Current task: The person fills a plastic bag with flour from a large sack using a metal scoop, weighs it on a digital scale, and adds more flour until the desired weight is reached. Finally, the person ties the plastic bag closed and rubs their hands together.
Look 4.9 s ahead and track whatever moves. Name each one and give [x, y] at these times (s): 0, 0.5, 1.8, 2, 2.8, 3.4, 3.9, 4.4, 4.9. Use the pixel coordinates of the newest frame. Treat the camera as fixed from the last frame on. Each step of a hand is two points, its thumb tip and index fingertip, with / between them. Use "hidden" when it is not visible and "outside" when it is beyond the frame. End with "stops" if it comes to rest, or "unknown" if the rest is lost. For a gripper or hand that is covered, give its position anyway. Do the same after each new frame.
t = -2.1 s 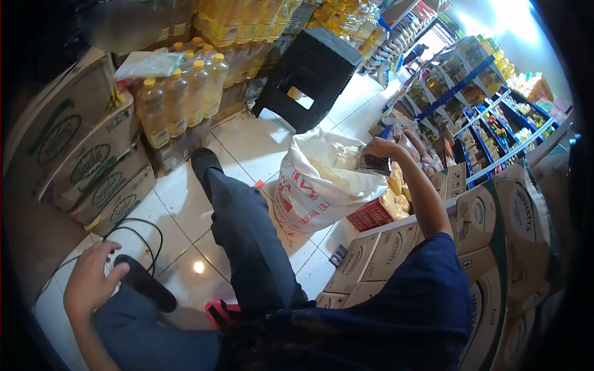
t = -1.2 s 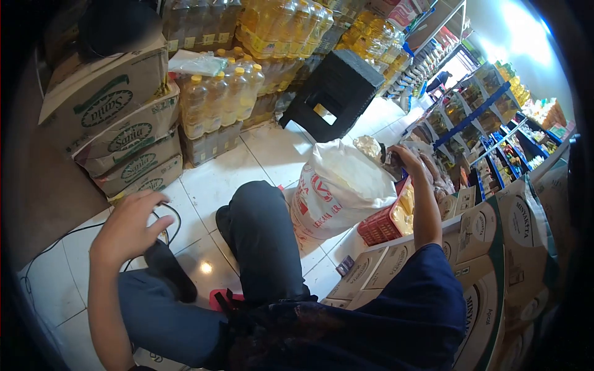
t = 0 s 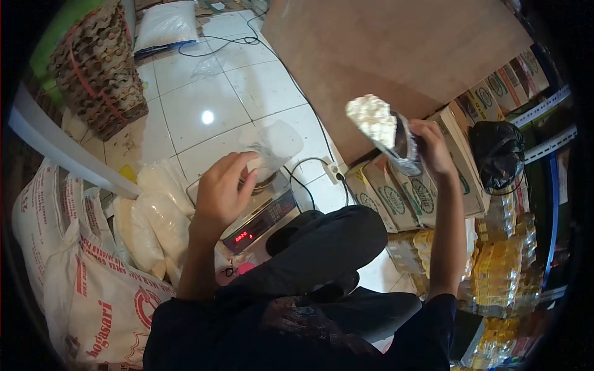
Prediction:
metal scoop: [390, 136] [326, 135] [324, 116] [412, 128] [426, 256] [441, 254] [442, 356] [390, 366] [378, 350]
clear plastic bag of flour: [266, 156] [256, 159] [257, 157] [255, 161] stops
left hand: [254, 173]/[255, 159] [252, 136]/[261, 126] [243, 122]/[253, 116] [253, 126]/[260, 115] [446, 250]/[446, 243] [414, 264]/[419, 253] [419, 268]/[429, 258] [414, 225]/[422, 221] [417, 223]/[421, 217]
right hand: [415, 125]/[409, 125] [346, 119]/[353, 136] [329, 101]/[344, 100] [436, 127]/[432, 135] [438, 230]/[427, 241] [458, 249]/[448, 255] [453, 352]/[442, 363] [392, 361]/[392, 364] [381, 349]/[381, 348]

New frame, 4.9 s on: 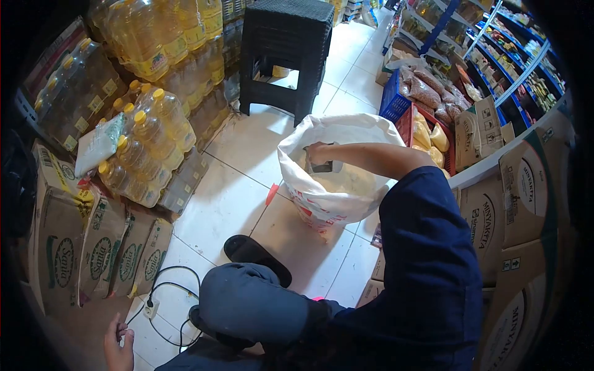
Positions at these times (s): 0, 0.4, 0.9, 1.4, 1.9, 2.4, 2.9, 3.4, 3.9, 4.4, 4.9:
metal scoop: [320, 163] [320, 160] [353, 154] [339, 123] [130, 177] [80, 344] outside outside hidden hidden [49, 288]
left hand: [127, 333]/[117, 315] [130, 336]/[117, 316] [137, 337]/[122, 317] [156, 346]/[138, 327] [172, 327]/[165, 321] outside outside outside outside outside outside
right hand: [318, 162]/[316, 159] [310, 157]/[314, 154] [346, 139]/[363, 150] [343, 103]/[353, 118] [109, 152]/[124, 155] unknown

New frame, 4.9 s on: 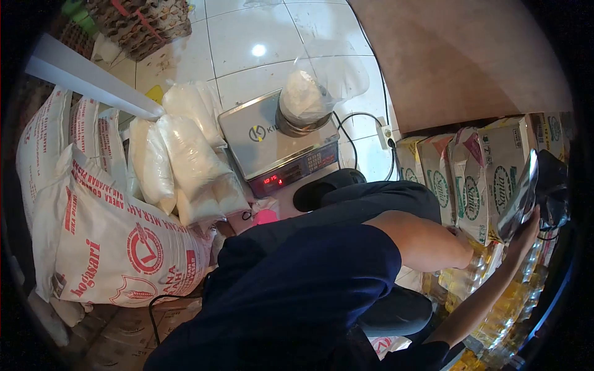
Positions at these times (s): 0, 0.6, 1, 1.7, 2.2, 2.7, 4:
metal scoop: [520, 198] [481, 91] [347, 64] [328, 71] [396, 77] [489, 170] [457, 222]
left hand: [427, 297]/[419, 278] [421, 330]/[440, 301] [221, 54]/[244, 41] [281, 70]/[296, 59] [288, 38]/[313, 23] [223, 64]/[223, 42] [342, 36]/[341, 32]
right hand: [538, 210]/[531, 201] [523, 101]/[513, 109] [358, 56]/[378, 59] [328, 67]/[341, 66] [419, 65]/[423, 77] [506, 173]/[497, 178] [471, 223]/[464, 233]

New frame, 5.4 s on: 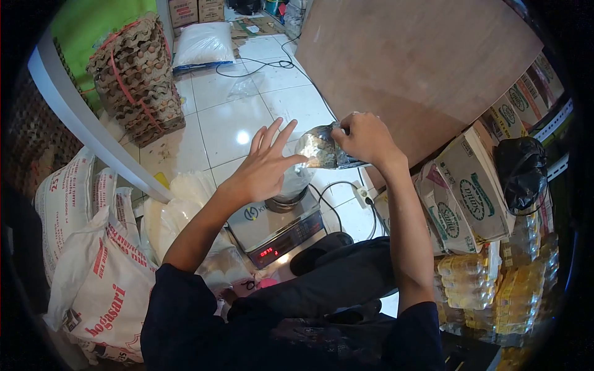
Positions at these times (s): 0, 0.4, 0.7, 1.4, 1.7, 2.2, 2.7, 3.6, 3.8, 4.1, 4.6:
left hand: [275, 172]/[304, 159] [279, 167]/[307, 152] [281, 161]/[307, 147] [280, 164]/[306, 154] [272, 161]/[293, 150] [272, 155]/[298, 144] [274, 151]/[308, 138] [272, 147]/[304, 138] [273, 148]/[306, 139] [272, 150]/[308, 140] [271, 151]/[302, 145]

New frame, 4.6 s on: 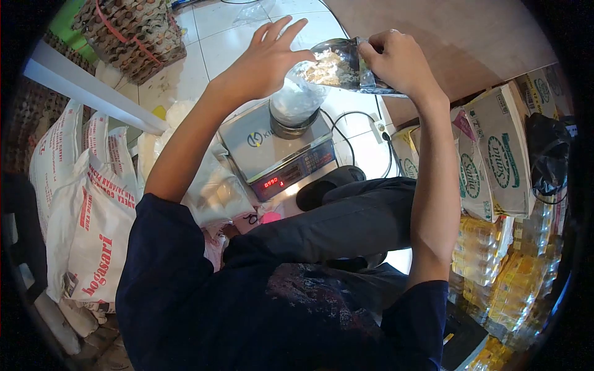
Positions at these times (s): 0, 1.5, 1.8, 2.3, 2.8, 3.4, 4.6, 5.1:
metal scoop: [342, 67] [341, 67] [343, 65] [347, 64] [346, 63] [347, 63] [510, 304] hidden
left hand: [273, 62]/[313, 54] [276, 65]/[323, 60] [266, 59]/[308, 57] [283, 66]/[330, 63] [273, 58]/[317, 56] unknown
right hand: [362, 47]/[373, 47] [364, 47]/[371, 46] [366, 48]/[375, 45] [367, 47]/[376, 46] [371, 43]/[379, 47] [379, 48]/[392, 55] [531, 292]/[519, 294] unknown

